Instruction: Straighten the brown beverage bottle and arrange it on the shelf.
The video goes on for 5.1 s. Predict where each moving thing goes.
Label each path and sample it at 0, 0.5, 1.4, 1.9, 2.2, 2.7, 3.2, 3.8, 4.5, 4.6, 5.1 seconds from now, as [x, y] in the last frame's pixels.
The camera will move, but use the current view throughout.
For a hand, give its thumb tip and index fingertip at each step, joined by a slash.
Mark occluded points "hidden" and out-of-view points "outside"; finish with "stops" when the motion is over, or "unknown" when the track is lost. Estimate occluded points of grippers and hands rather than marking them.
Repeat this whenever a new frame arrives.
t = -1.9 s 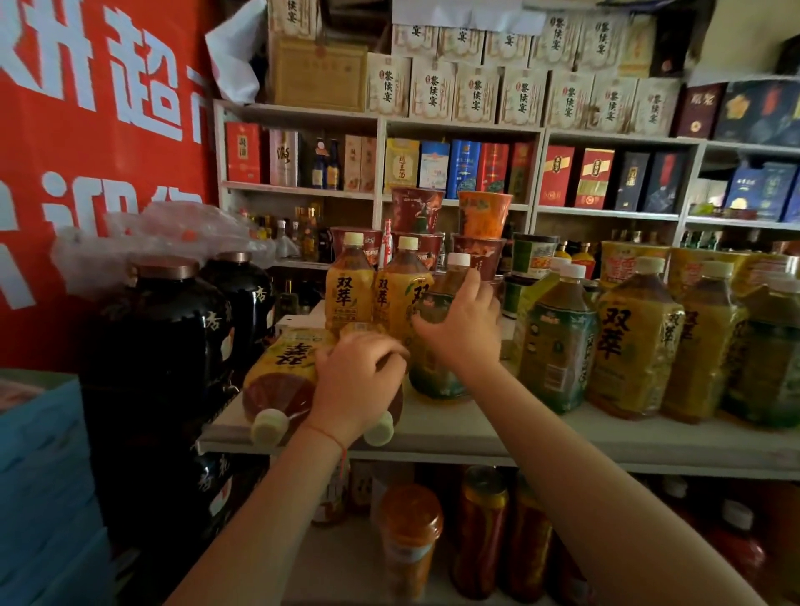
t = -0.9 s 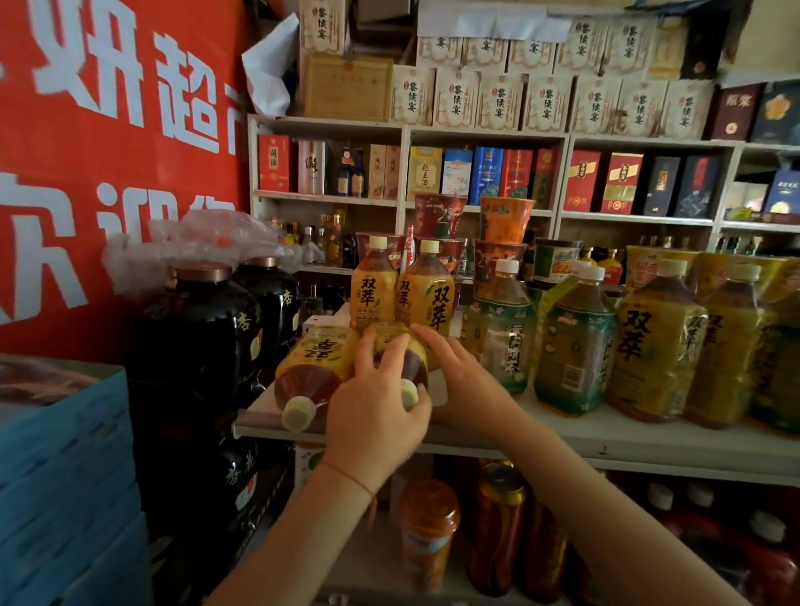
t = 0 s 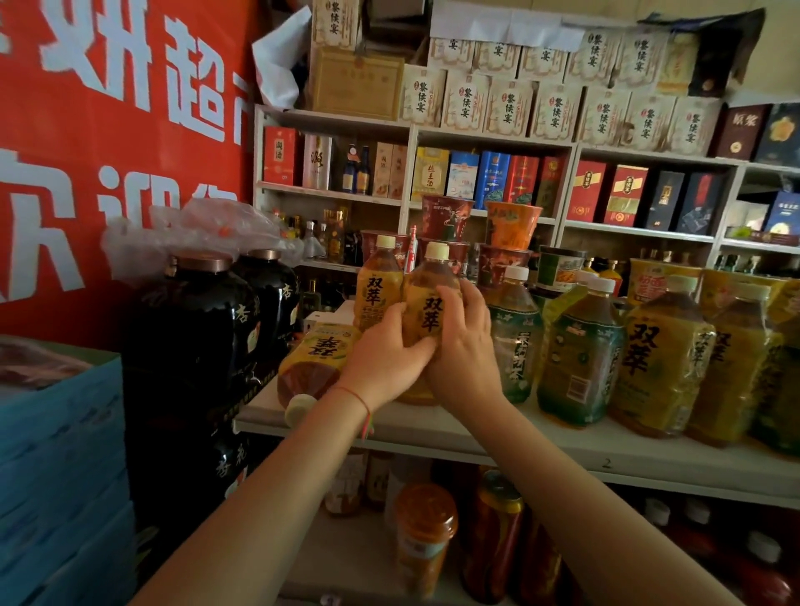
yellow-label tea bottle: [430, 322] [426, 325] [426, 325] [424, 326] [403, 323] [402, 313] stops
yellow-label tea bottle: [318, 367] [316, 379] [339, 310] [348, 312] [346, 308] [370, 292] stops
yellow-label tea bottle: [662, 360] [662, 360] [662, 360] [662, 360] [662, 360] [662, 360] [662, 360] [650, 358] [650, 343] [603, 342] [393, 310]
dark green-label tea bottle: [512, 335] [512, 335] [512, 335] [512, 335] [512, 335] [499, 339] [503, 331] [527, 332] [533, 323] stops
dark green-label tea bottle: [584, 355] [584, 355] [584, 355] [584, 355] [584, 355] [567, 354] [566, 354] [585, 350] stops
left hand: [435, 329]/[416, 303] [329, 338]/[325, 331] [357, 309]/[322, 262] [374, 322]/[323, 253] [378, 303]/[334, 261] [509, 324]/[491, 283] [539, 352]/[478, 305] [607, 391]/[531, 336] [608, 321]/[615, 332] [589, 319]/[597, 321] [457, 357]/[372, 288]
right hand: [422, 338]/[439, 288] [304, 440]/[336, 335] [346, 290]/[372, 262] [401, 318]/[462, 275] [395, 327]/[441, 274] [555, 311]/[584, 275] [566, 365]/[625, 322] [644, 337]/[685, 292] [672, 302]/[709, 257] [635, 307]/[665, 258] [416, 300]/[443, 243]

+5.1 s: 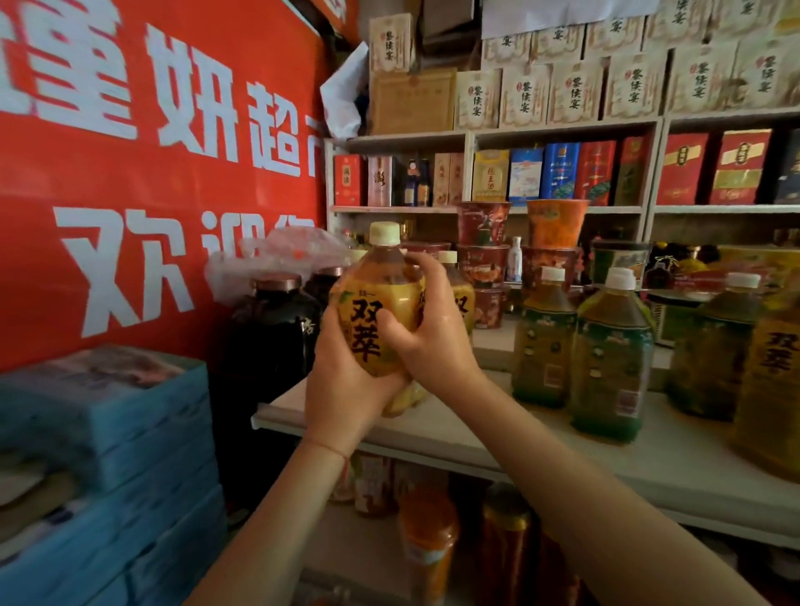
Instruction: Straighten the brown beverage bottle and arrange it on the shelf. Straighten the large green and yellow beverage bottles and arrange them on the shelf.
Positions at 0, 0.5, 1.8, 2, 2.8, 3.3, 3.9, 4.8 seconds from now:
yellow-label tea bottle: [379, 319] [350, 329] [341, 341] stops
yellow-label tea bottle: [772, 381] [772, 381] [770, 362] [754, 319] [439, 340] [436, 350] stops
light green drink bottle: [611, 308] [611, 308] [611, 308] [611, 308] [611, 308] [611, 308] [613, 335] [645, 353]
left hand: [423, 363]/[349, 300] [388, 345]/[338, 302] outside/[747, 342] outside/[765, 299] [441, 361]/[438, 308] [597, 370]/[580, 328] [615, 372]/[559, 303] [616, 359]/[553, 306]
right hand: [377, 310]/[406, 253] [383, 326]/[390, 305] outside outside/[796, 312] [438, 347]/[455, 327] [637, 338]/[651, 327] [626, 327]/[656, 294] [632, 340]/[683, 294]

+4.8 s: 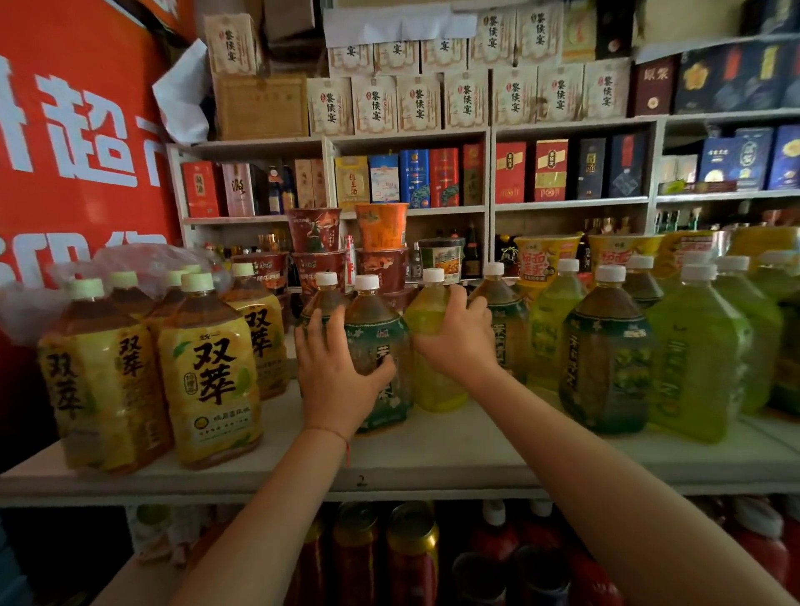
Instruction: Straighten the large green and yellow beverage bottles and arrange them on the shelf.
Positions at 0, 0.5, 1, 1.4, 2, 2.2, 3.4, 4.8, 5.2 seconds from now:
dark green-label tea bottle: [372, 355] [421, 320] stops
dark green-label tea bottle: [605, 352] [605, 352] [589, 353] [592, 357] [508, 367] [408, 357] [357, 363] stops
dark green-label tea bottle: [500, 319] [500, 319] [500, 319] [500, 319] [500, 319] [500, 319] [500, 319] [493, 332] [473, 332]
light green drink bottle: [436, 342] [494, 356] [501, 350] [494, 350] [554, 349] [573, 348] stops
left hand: [391, 353]/[339, 310] [452, 356]/[440, 308] [555, 388]/[481, 316] [568, 389]/[485, 316] [524, 427]/[500, 341] [454, 406]/[381, 305] [390, 370]/[382, 317] [471, 315]/[464, 312] [457, 315]/[452, 303]
right hand: [411, 333]/[452, 286] [480, 342]/[525, 287] [567, 322]/[626, 282] [575, 301]/[601, 288] [457, 292]/[482, 313] [365, 263]/[382, 294] [416, 291]/[443, 255] [483, 319]/[522, 290] [467, 330]/[497, 293]

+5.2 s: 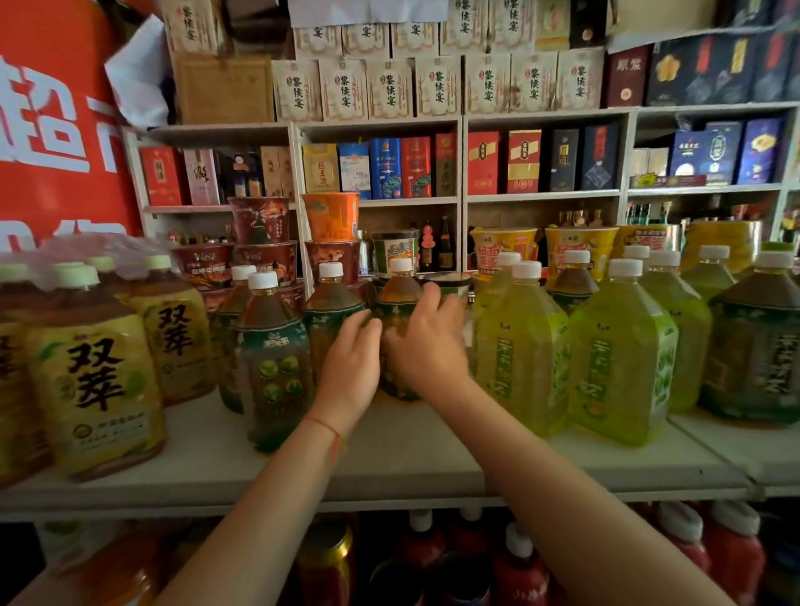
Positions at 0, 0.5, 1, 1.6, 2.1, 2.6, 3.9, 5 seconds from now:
dark green-label tea bottle: [400, 330] [404, 338] [354, 361] [343, 349] [353, 346] stops
dark green-label tea bottle: [571, 285] [571, 285] [571, 285] [571, 285] [571, 285] [571, 285] [584, 329] [619, 353]
light green drink bottle: [522, 350] [522, 350] [522, 350] [522, 350] [508, 351] [487, 355] [461, 333] [461, 333]
light green drink bottle: [621, 355] [621, 355] [621, 355] [621, 355] [621, 355] [621, 355] [529, 366] [516, 362]
left hand: [371, 313]/[373, 300] [335, 361]/[306, 315] [314, 348]/[286, 304] [319, 360]/[304, 320] [482, 395]/[471, 358] [527, 361]/[473, 289] [562, 309]/[513, 254] [565, 359]/[479, 300]
right hand: [389, 327]/[424, 288] [379, 345]/[429, 289] [318, 373]/[380, 302] [363, 347]/[378, 301] [483, 316]/[535, 279] [504, 326]/[527, 291] [570, 300]/[578, 264] [587, 274]/[615, 310]

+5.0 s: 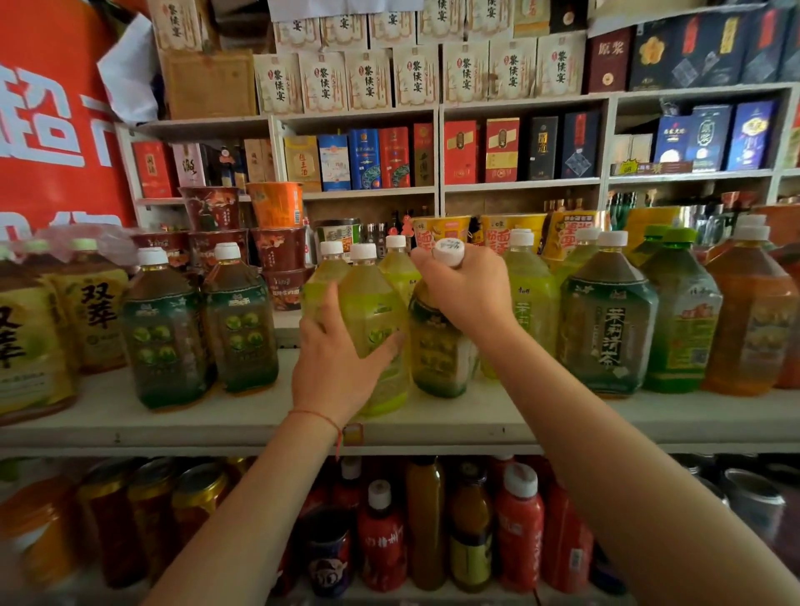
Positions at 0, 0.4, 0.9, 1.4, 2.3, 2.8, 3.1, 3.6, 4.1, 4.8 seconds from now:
dark green-label tea bottle: [444, 322] [441, 325] [260, 304] [231, 340] stops
dark green-label tea bottle: [606, 317] [606, 317] [606, 317] [606, 317] [606, 317] [594, 323] [547, 333] [373, 312] [73, 341] [143, 326]
light green drink bottle: [370, 332] [406, 315] stops
left hand: [402, 328]/[333, 275] [379, 284]/[405, 289] [267, 306]/[255, 267] [218, 324]/[195, 281] [489, 321]/[500, 317] [582, 349]/[553, 297] [582, 378]/[531, 286] [402, 327]/[334, 230] [68, 333]/outside [146, 322]/[95, 256]
right hand: [416, 251]/[435, 282] [378, 233]/[417, 274] [236, 201]/[254, 241] [200, 261]/[210, 277] [531, 262]/[566, 229] [566, 248]/[577, 270] [506, 270]/[520, 284] [296, 215]/[339, 252] outside/[5, 277] [85, 243]/[118, 260]

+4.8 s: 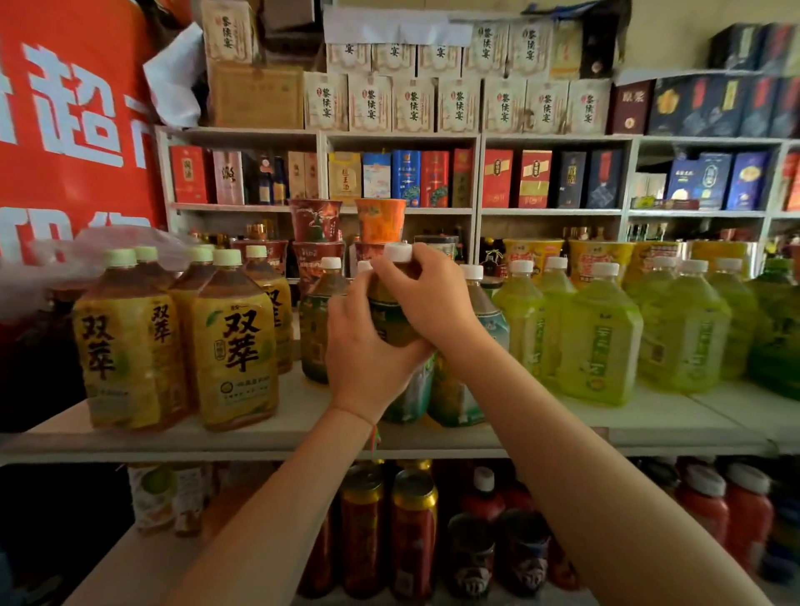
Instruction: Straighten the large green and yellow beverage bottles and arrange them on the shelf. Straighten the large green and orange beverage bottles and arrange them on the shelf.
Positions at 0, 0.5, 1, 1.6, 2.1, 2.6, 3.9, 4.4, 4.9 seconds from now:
dark green-label tea bottle: [400, 335] [384, 349] stops
light green drink bottle: [520, 319] [520, 319] [518, 323] [515, 328] [557, 342] [566, 341] [544, 339] stops
light green drink bottle: [599, 335] [599, 335] [599, 335] [546, 348] [575, 336] [625, 324] [625, 324] [625, 324] hidden
light green drink bottle: [688, 327] [688, 327] [688, 327] [688, 327] [688, 327] [649, 334] [681, 329] [701, 314] [701, 314]
light green drink bottle: [732, 312] [732, 312] [732, 312] [732, 312] [732, 312] [732, 312] [744, 331] outside [700, 355]
left hand: [442, 332]/[372, 268] [423, 351]/[355, 298] [482, 316]/[487, 306] [550, 312]/[493, 281] [600, 327]/[541, 294] [611, 328]/[546, 298] [703, 335]/[692, 288] [758, 374]/[726, 315] [721, 340]/[652, 308]
right hand: [375, 256]/[390, 273] [363, 267]/[367, 283] [500, 284]/[500, 260] [595, 330]/[624, 300] [595, 323]/[637, 273] [654, 298]/[696, 282] [725, 288]/[730, 296] [769, 302]/outside [675, 286]/[662, 302]

